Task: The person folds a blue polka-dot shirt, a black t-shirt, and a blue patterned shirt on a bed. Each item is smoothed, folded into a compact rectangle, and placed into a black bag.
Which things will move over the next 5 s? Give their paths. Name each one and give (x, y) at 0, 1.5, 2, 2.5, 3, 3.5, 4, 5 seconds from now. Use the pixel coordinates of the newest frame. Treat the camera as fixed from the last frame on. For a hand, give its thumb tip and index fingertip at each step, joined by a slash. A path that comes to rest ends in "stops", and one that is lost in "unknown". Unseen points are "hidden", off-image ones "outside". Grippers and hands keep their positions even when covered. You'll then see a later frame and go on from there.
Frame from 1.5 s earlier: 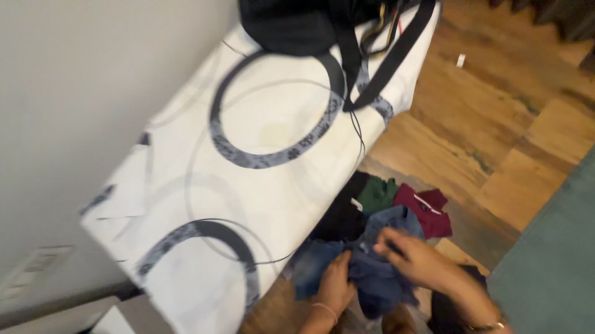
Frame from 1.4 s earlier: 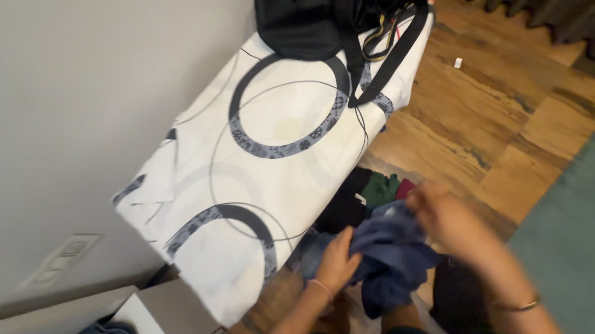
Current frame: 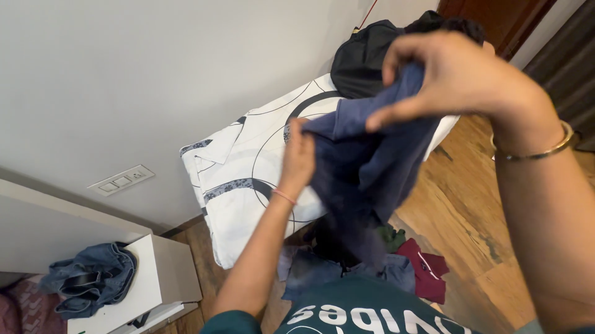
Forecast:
blue polka-dot shirt: (372, 162) (290, 170) (287, 147) (291, 152) (286, 158) (278, 147) (272, 157) (281, 151)
left hand: (311, 132)/(310, 122) (190, 160)/(196, 160) (204, 126)/(198, 127) (217, 201)/(233, 173) (221, 185)/(227, 168) (195, 165)/(202, 157) (178, 144)/(182, 150) (199, 128)/(200, 126)
right hand: (376, 124)/(394, 84) (410, 5)/outside (304, 87)/(324, 57) (280, 204)/(288, 174) (295, 216)/(283, 189) (314, 214)/(317, 204) (343, 242)/(338, 233) (343, 202)/(350, 208)

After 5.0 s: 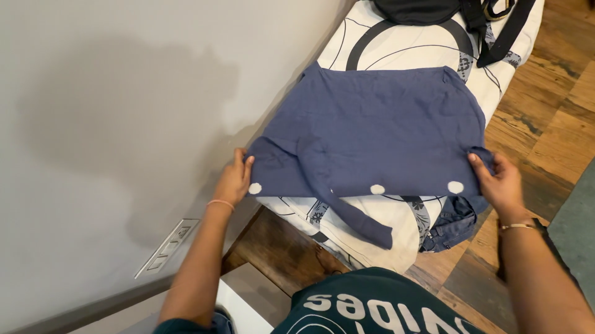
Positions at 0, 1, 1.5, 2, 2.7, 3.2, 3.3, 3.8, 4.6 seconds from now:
blue polka-dot shirt: (372, 135) (368, 137) (369, 138) (373, 140) (374, 140) (367, 142) (369, 145) (388, 144) (376, 163)
left hand: (251, 157)/(245, 153) (274, 166)/(277, 148) (283, 163)/(284, 152) (288, 179)/(292, 153) (308, 190)/(315, 170) (311, 171)/(308, 165) (308, 164)/(307, 157) (324, 88)/(335, 70) (306, 105)/(304, 105)
right hand: (472, 158)/(475, 159) (395, 188)/(392, 183) (437, 185)/(442, 168) (472, 174)/(489, 149) (409, 184)/(415, 152) (402, 155)/(402, 150) (403, 137)/(402, 132) (415, 114)/(419, 68) (450, 155)/(442, 139)

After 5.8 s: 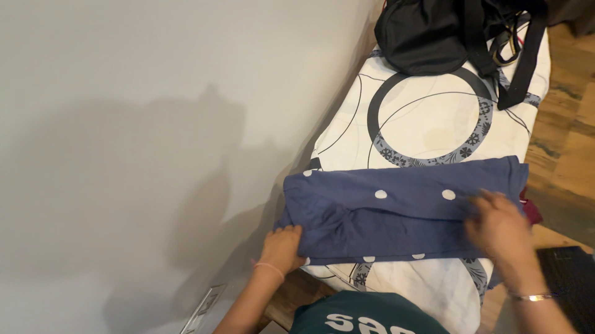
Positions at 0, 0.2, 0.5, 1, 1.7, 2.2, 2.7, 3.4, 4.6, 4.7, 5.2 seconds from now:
blue polka-dot shirt: (402, 213) (400, 210) (399, 213) (398, 207) (396, 215) (392, 217) (394, 221) (401, 219) (473, 226) (458, 223) (404, 236)
left hand: (303, 263)/(298, 234) (283, 272)/(285, 245) (280, 233)/(292, 225) (347, 241)/(346, 210) (307, 212)/(316, 204) (318, 209)/(327, 189) (338, 226)/(330, 199) (299, 265)/(284, 257) (478, 244)/(488, 209) (434, 205)/(429, 177) (368, 229)/(357, 209)
right hand: (475, 218)/(472, 197) (375, 232)/(372, 203) (344, 260)/(345, 222) (412, 204)/(398, 204) (424, 192)/(425, 186) (468, 201)/(461, 199) (445, 203)/(495, 186) (321, 246)/(323, 208) (519, 225)/(479, 203) (546, 241)/(494, 212) (441, 241)/(436, 235)

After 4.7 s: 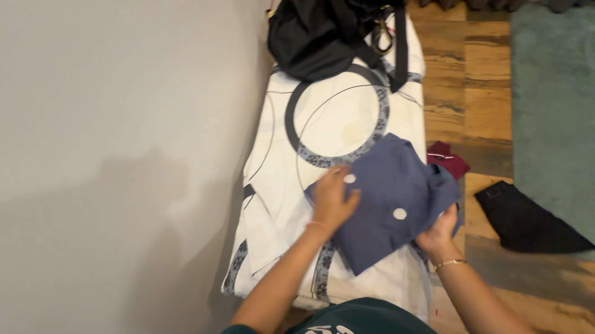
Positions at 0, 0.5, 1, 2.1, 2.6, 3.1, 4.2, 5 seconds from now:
blue polka-dot shirt: (386, 199) (352, 225) (340, 228) (349, 155) (344, 189) (341, 188) (381, 157) (484, 199)
left hand: (361, 191)/(349, 168) (318, 230)/(307, 215) (328, 184)/(316, 174) (313, 167)/(302, 149) (303, 192)/(304, 182) (306, 192)/(296, 192) (359, 166)/(350, 149) (459, 146)/(440, 145)
right hand: (453, 191)/(414, 179) (382, 219)/(379, 214) (359, 212)/(358, 204) (390, 192)/(395, 169) (393, 197)/(392, 186) (323, 221)/(322, 187) (395, 174)/(412, 133) (496, 191)/(462, 178)

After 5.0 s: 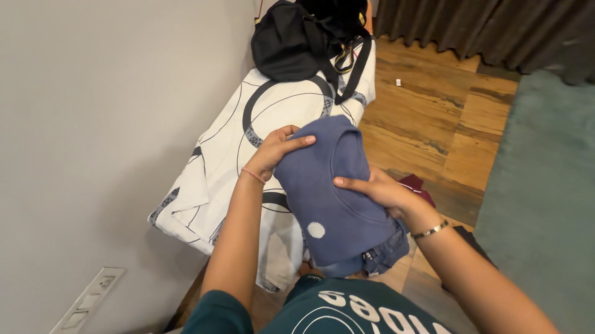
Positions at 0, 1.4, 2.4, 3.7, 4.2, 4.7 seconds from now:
blue polka-dot shirt: (335, 190) (383, 116) (385, 77) (360, 86) (330, 85) (312, 68)
black duffel bag: (307, 39) (307, 39) (307, 39) (308, 89) (305, 69) (301, 64)
left hand: (312, 137)/(311, 138) (314, 104)/(302, 98) (318, 104)/(295, 107) (279, 88)/(278, 88) (263, 77)/(265, 54) (272, 70)/(275, 33)
right hand: (339, 183)/(335, 174) (394, 113)/(388, 121) (393, 79)/(388, 91) (366, 72)/(359, 90) (328, 71)/(329, 86) (313, 65)/(310, 69)

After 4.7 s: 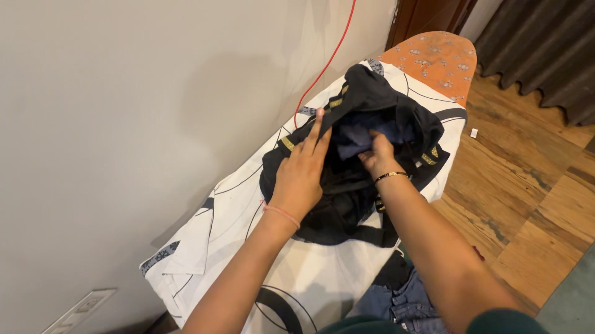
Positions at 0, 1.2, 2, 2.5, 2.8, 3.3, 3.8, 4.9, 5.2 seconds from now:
blue polka-dot shirt: (370, 136) (414, 153) stops
black duffel bag: (353, 153) (399, 108) (400, 154) stops
black t-shirt: hidden (410, 253) (410, 253) (410, 253) (424, 228) (476, 244) outside (347, 90) (337, 252)
left hand: (308, 173)/(326, 131) (382, 177)/(374, 135) (433, 271)/(435, 250) (397, 261)/(395, 252) (385, 248)/(384, 249) (419, 272)/(419, 266) (489, 305)/(484, 285) (153, 92)/(150, 77) (285, 283)/(284, 252)
right hand: (373, 129)/(368, 129) (400, 161)/(413, 138) (439, 271)/(443, 256) (411, 270)/(413, 259) (414, 266)/(417, 253) (434, 259)/(441, 261) (497, 260)/(482, 261) (539, 129)/(546, 124) (488, 199)/(500, 190)

